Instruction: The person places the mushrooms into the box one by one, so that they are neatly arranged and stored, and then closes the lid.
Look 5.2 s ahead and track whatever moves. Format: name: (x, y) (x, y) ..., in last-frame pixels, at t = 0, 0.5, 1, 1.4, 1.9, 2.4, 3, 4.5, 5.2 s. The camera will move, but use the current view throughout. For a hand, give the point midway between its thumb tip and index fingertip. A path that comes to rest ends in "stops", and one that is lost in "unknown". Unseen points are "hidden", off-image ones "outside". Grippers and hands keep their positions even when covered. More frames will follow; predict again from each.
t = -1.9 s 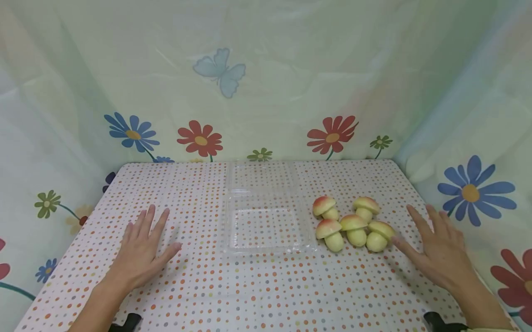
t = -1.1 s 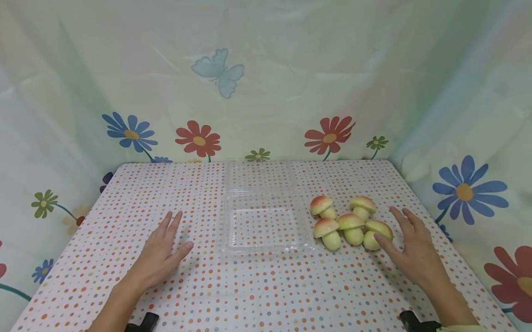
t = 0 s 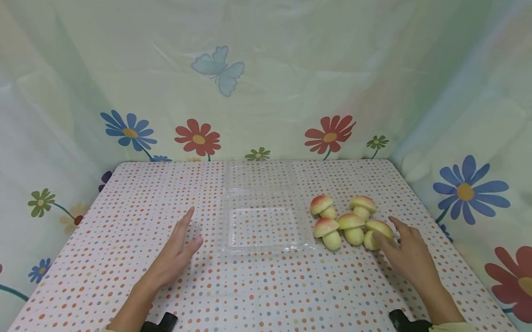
yellow toy mushroom with reddish cap: (377, 232) (377, 232) (377, 232) (376, 233) (375, 233) (378, 232) (382, 227) (375, 211) (360, 205)
left hand: (209, 222) (217, 222) (225, 223) (233, 223) (238, 228) stops
right hand: (396, 224) (393, 227) (391, 227) (391, 227) (389, 226) (396, 225) (400, 221) (391, 207) (373, 199)

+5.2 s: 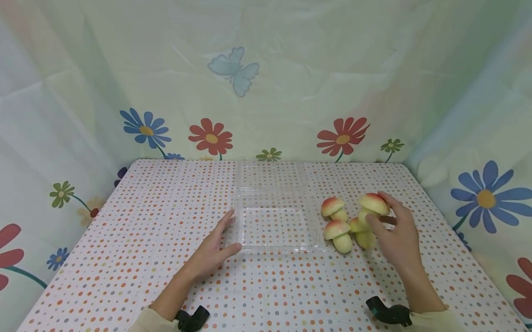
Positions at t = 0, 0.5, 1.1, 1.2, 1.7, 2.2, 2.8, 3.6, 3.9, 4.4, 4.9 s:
yellow toy mushroom with reddish cap: (372, 207) (364, 205) (349, 205) (346, 205) (337, 203) (328, 200) (321, 198) (305, 195) (299, 195) (293, 195) (280, 195)
right hand: (387, 202) (379, 200) (362, 200) (360, 199) (350, 197) (341, 195) (333, 192) (317, 191) (312, 191) (304, 191) (291, 192)

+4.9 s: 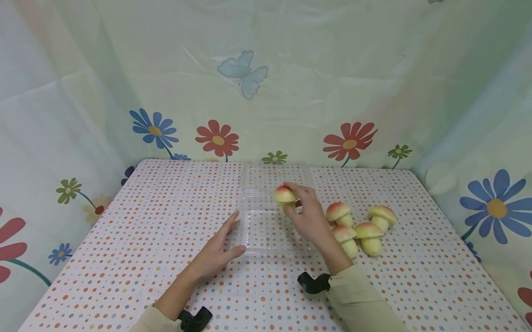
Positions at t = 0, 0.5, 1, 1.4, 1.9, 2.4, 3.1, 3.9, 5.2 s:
yellow toy mushroom with reddish cap: (285, 198) (272, 201) (264, 204) (259, 206) (254, 210) stops
right hand: (296, 195) (283, 198) (274, 200) (270, 203) (265, 207) (263, 208) (263, 208) (264, 208) (278, 202)

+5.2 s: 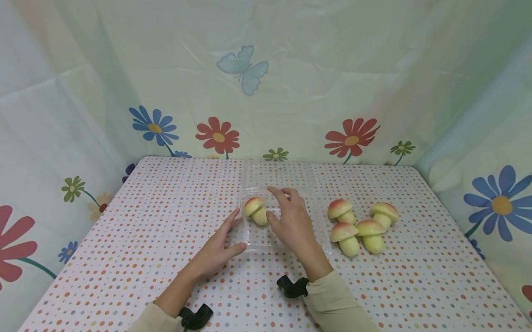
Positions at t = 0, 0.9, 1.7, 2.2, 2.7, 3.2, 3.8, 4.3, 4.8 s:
right hand: (280, 200) (297, 191) (312, 188) (320, 188) (333, 186) (341, 189) (351, 198) (351, 204) (352, 204)

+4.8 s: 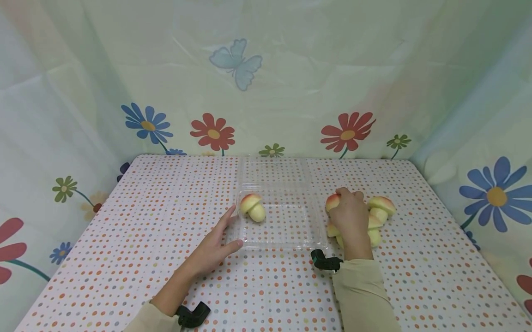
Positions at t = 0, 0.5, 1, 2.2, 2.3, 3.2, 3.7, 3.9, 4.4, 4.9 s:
yellow toy mushroom with reddish cap: (337, 205) (336, 204) (336, 200) (334, 189) (333, 188) (326, 183) (319, 183) (315, 183) (305, 185) (300, 186)
right hand: (349, 199) (347, 199) (349, 196) (346, 183) (346, 182) (340, 179) (331, 178) (326, 178) (317, 180) (312, 181)

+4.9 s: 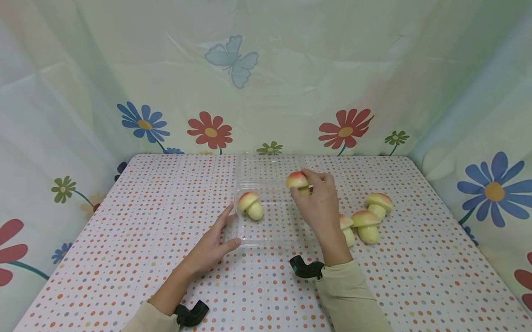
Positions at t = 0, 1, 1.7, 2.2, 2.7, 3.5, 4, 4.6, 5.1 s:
yellow toy mushroom with reddish cap: (298, 184) (291, 187) (285, 191) (280, 194) (274, 199) (271, 203) stops
right hand: (310, 179) (302, 182) (296, 185) (289, 190) (283, 195) (279, 198) (280, 199) stops

